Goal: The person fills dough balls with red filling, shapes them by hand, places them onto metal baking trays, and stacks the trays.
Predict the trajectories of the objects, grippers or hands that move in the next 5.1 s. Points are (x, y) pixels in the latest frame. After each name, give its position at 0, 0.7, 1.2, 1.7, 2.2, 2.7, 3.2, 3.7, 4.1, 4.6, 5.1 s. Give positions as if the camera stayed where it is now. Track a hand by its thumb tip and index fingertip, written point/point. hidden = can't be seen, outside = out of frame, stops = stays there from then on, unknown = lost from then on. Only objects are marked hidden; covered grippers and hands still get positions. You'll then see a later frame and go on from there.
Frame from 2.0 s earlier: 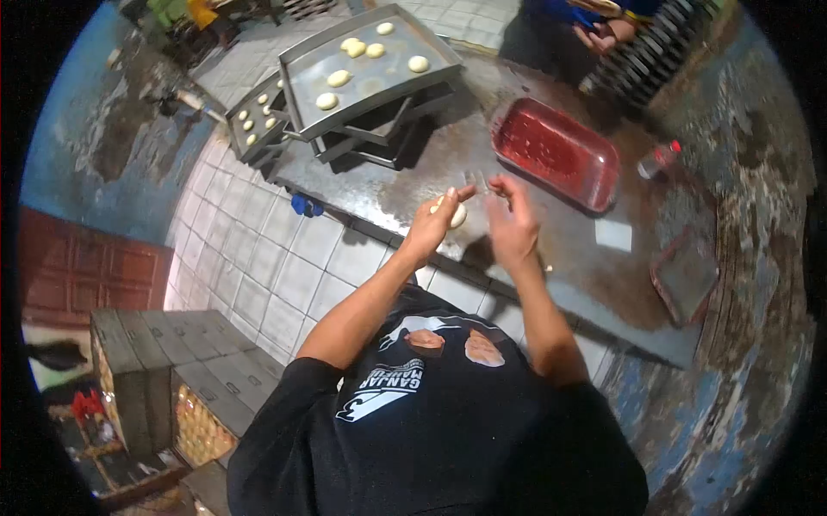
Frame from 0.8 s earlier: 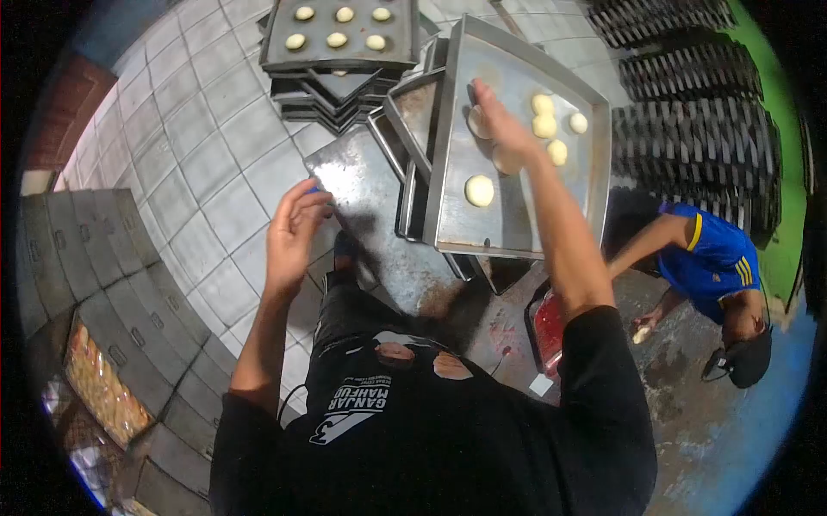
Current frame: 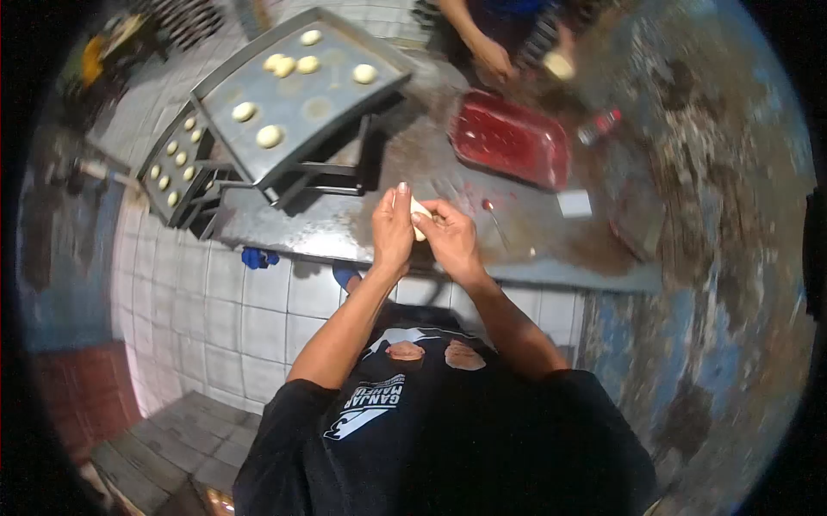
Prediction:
pale dough ball: (419, 217) (448, 256) (440, 171) (432, 159) (436, 177) (427, 195) (455, 151) (480, 187) (508, 220) (515, 260) (446, 265)
small metal spoon: (495, 221) (504, 209) (500, 152) (483, 152) (499, 188) (492, 157) (473, 151) hidden hidden hidden (485, 207)
left hand: (403, 185)/(416, 201) (472, 261)/(470, 244) (462, 168)/(456, 150) (450, 151)/(441, 136) (449, 173)/(440, 164) (442, 198)/(437, 180) (465, 144)/(457, 132) (500, 199)/(493, 171) (540, 230)/(529, 221) (550, 270)/(542, 239) (497, 267)/(483, 232)
right hand: (411, 222)/(412, 209) (500, 225)/(502, 221) (511, 156)/(507, 150) (496, 153)/(490, 160) (512, 201)/(508, 189) (502, 152)/(502, 157) (492, 157)/(487, 153) (500, 177)/(500, 167) (544, 230)/(542, 210) (548, 267)/(548, 234) (481, 272)/(470, 243)

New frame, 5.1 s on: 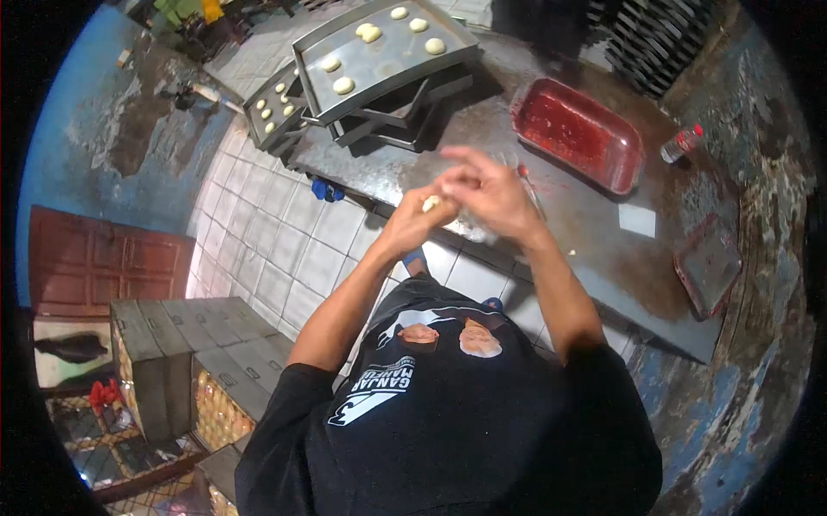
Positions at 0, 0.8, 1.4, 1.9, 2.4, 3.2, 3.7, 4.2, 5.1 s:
pale dough ball: (432, 203) (323, 38) (324, 48) stops
pale dough ball: (371, 35) (371, 35) (371, 35) (377, 92) (470, 197) (486, 155) (491, 119) (524, 128) (531, 242)
small metal spoon: (530, 188) (530, 188) (530, 188) (530, 188) (530, 188) (523, 174) (551, 153) (538, 146) (531, 201)
left hand: (463, 206)/(468, 176) (280, 99)/(281, 94) (263, 122)/(264, 117) (329, 76)/(343, 73) (451, 158)/(465, 169) (497, 161)/(498, 140) (502, 119)/(498, 101) (529, 125)/(519, 107) (542, 266)/(538, 237)
right hand: (443, 204)/(440, 175) (305, 44)/(316, 36) (333, 12)/(344, 13) (335, 77)/(341, 69) (456, 189)/(460, 181) (531, 183)/(534, 179) (559, 146)/(559, 147) (536, 141)/(538, 135) (543, 252)/(560, 226)

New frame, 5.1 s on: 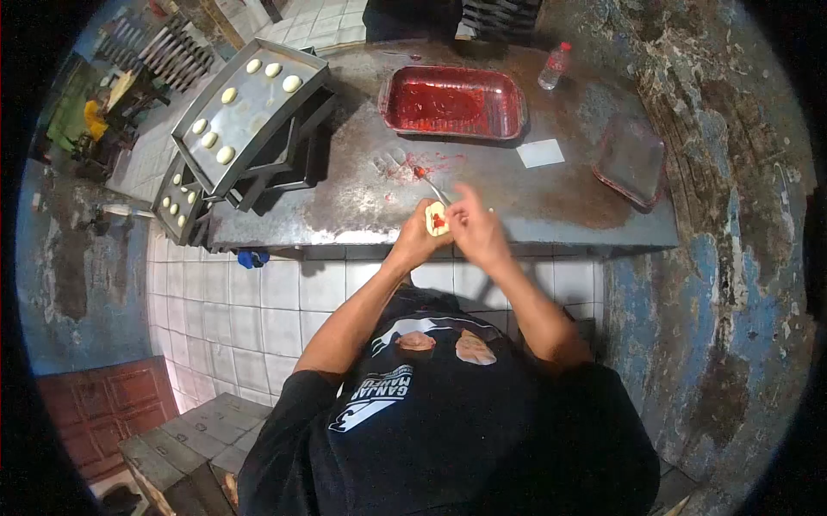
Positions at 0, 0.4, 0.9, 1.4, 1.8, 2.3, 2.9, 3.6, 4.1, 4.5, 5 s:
pale dough ball: (437, 219) (417, 220) (365, 229) (308, 188) (247, 130) (254, 131) (253, 126) stops
pale dough ball: (229, 94) (229, 94) (229, 94) (229, 94) (229, 94) (229, 94) (231, 127) (412, 214) (388, 182) (370, 127) (366, 129)
small metal spoon: (432, 184) (432, 184) (432, 184) (432, 184) (432, 184) (432, 184) (432, 184) (432, 184) (430, 181) (452, 128) (421, 120)
left hand: (456, 235)/(440, 211) (439, 213)/(442, 208) (384, 226)/(384, 204) (274, 170)/(305, 156) (215, 145)/(213, 139) (213, 154)/(203, 144) (206, 160)/(204, 158) (380, 204)/(386, 198) (405, 186)/(396, 162) (384, 124)/(376, 111) (379, 125)/(370, 117)
right hand: (449, 222)/(455, 192) (445, 224)/(454, 201) (395, 204)/(391, 180) (287, 197)/(289, 167) (225, 124)/(234, 122) (240, 137)/(231, 132) (225, 127)/(232, 121) (413, 211)/(414, 200) (439, 186)/(444, 184) (451, 119)/(454, 120) (425, 102)/(424, 109)

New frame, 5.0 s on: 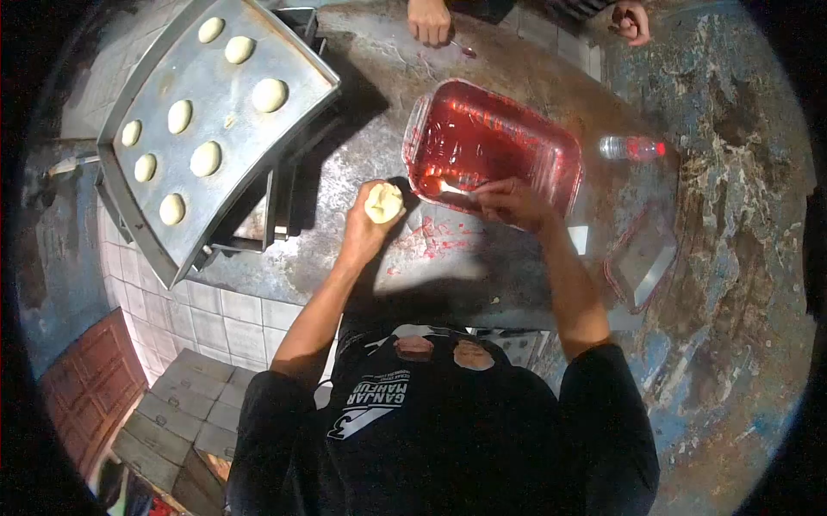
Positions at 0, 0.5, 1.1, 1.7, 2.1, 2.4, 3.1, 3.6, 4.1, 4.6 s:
pale dough ball: (382, 203) (409, 238) (469, 364) (422, 409) (355, 402) (225, 345) (177, 261) (158, 70) (164, 86) (100, 151)
small metal spoon: (457, 191) (456, 259) (443, 264) stops
left hand: (405, 211)/(391, 188) (419, 250)/(413, 230) (493, 385)/(488, 365) (445, 419)/(449, 400) (358, 419)/(364, 385) (197, 362)/(206, 322) (156, 90)/(158, 83) (69, 258)/(74, 255) (258, 365)/(252, 365) (144, 264)/(165, 261)
right hand: (481, 201)/(474, 206) (472, 299)/(472, 286) (489, 380)/(495, 366) (445, 429)/(448, 413) (375, 433)/(371, 396) (210, 355)/(210, 332) (156, 258)/(161, 244) (134, 92)/(144, 66) (131, 92)/(148, 69) (210, 370)/(205, 350)

